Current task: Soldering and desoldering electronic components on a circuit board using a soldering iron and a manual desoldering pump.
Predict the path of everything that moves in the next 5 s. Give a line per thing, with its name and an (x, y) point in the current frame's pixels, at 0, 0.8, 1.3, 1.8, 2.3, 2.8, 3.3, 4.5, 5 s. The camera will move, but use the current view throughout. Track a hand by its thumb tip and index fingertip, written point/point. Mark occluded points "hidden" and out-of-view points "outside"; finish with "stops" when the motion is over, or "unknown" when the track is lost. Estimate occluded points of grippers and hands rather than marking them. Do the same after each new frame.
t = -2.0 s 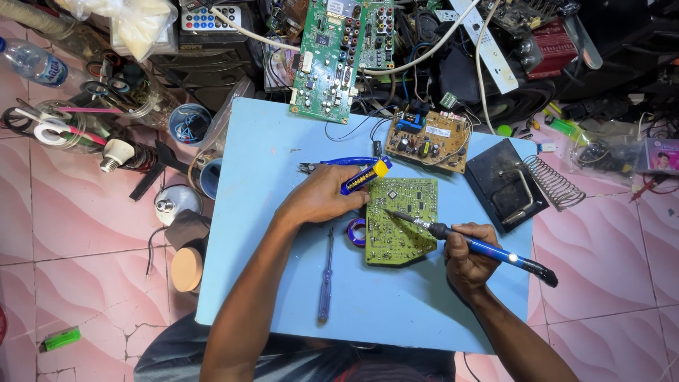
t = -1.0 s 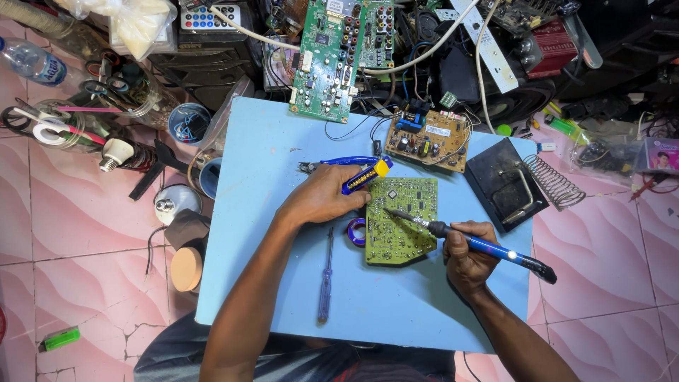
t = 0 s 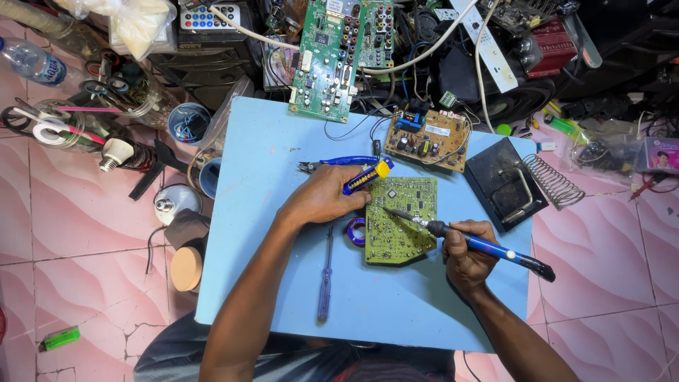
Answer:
blue and yellow utility knife: (366, 177) (369, 178) (365, 176) (357, 166) (357, 172) (361, 171) (363, 168) stops
left hand: (363, 195)/(364, 195) (366, 197)/(364, 196) (364, 195)/(363, 193) (354, 186)/(354, 182) (349, 190)/(352, 185) (365, 191)/(357, 190) stops

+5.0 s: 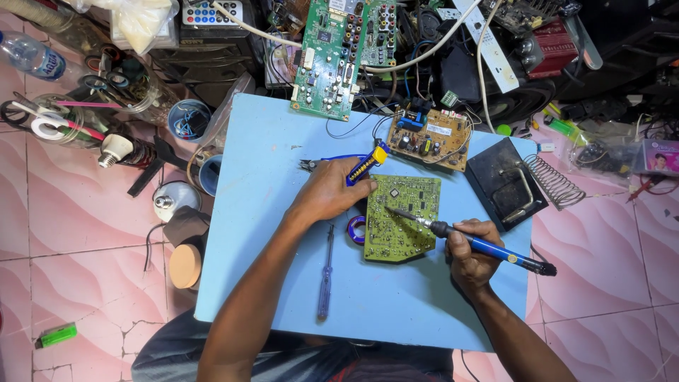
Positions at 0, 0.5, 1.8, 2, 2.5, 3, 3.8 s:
blue soldering iron: (473, 242) (473, 241) (461, 269) (460, 271) (453, 275) (452, 276) (457, 271)
right hand: (456, 231)/(456, 228) (458, 231)/(455, 230) (438, 255)/(436, 251) (433, 263)/(432, 250) (428, 268)/(425, 255) (429, 270)/(424, 261) (435, 270)/(428, 259)

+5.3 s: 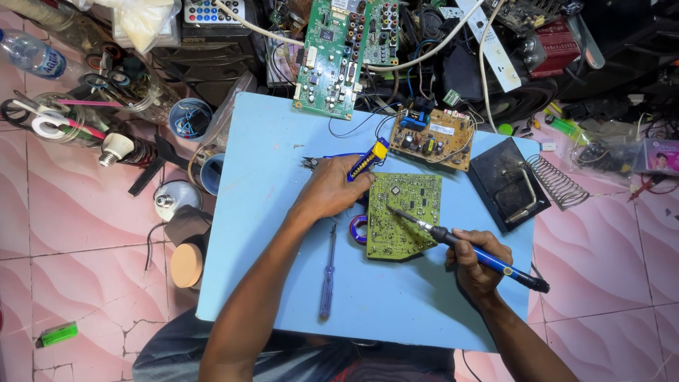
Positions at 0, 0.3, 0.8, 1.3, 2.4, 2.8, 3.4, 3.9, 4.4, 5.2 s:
blue soldering iron: (470, 249) (470, 249) (464, 257) (450, 273) (454, 270) (454, 266) (454, 262) (454, 262) (459, 256) (478, 249)
right hand: (460, 240)/(453, 233) (461, 238)/(453, 233) (452, 244)/(451, 244) (431, 261)/(435, 255) (436, 259)/(438, 253) (438, 256)/(438, 248) (436, 254)/(436, 248) (437, 254)/(437, 248) (444, 248)/(444, 240) (473, 239)/(467, 233)

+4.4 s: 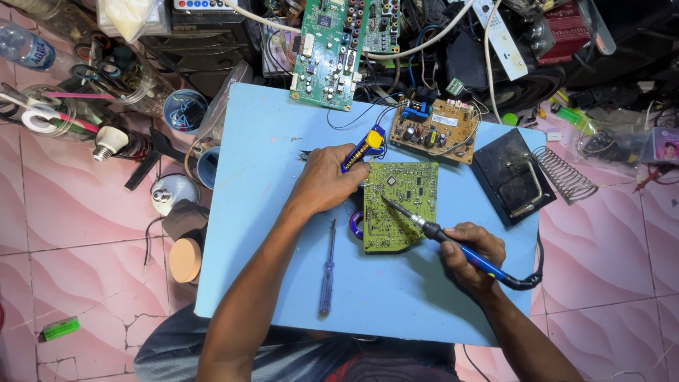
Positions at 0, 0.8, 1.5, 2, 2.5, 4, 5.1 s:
blue soldering iron: (460, 248) (480, 241) (479, 245) (486, 256) (479, 258) (469, 268) (464, 273)
blue and yellow utility knife: (362, 151) (366, 155) (367, 163) (376, 173) stops
olive green circuit board: (400, 206) (404, 209) (407, 215) stops
left hand: (363, 169)/(359, 179) (364, 174)/(362, 182) (373, 181)/(367, 183) (377, 190)/(366, 192) stops
right hand: (445, 240)/(445, 232) (475, 231)/(468, 225) (468, 250)/(475, 236) (481, 246)/(479, 242) (469, 247)/(470, 246) (452, 258)/(455, 257) (443, 268)/(447, 266)

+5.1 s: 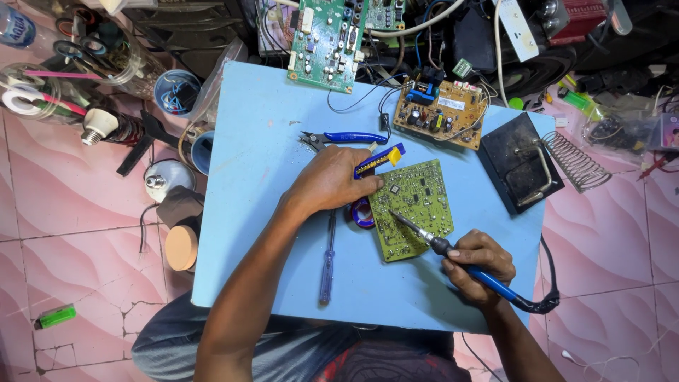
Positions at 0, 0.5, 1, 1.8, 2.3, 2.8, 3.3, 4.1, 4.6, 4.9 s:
blue soldering iron: (467, 265) (470, 262) (481, 248) (494, 219) (496, 227) (491, 236) (487, 234) stops
right hand: (445, 260)/(450, 258) (450, 255)/(455, 252) (476, 244)/(473, 237) (492, 209)/(482, 210) (501, 214)/(485, 221) (490, 223)/(481, 225) (486, 222)/(479, 223) (481, 222)/(476, 222) stops

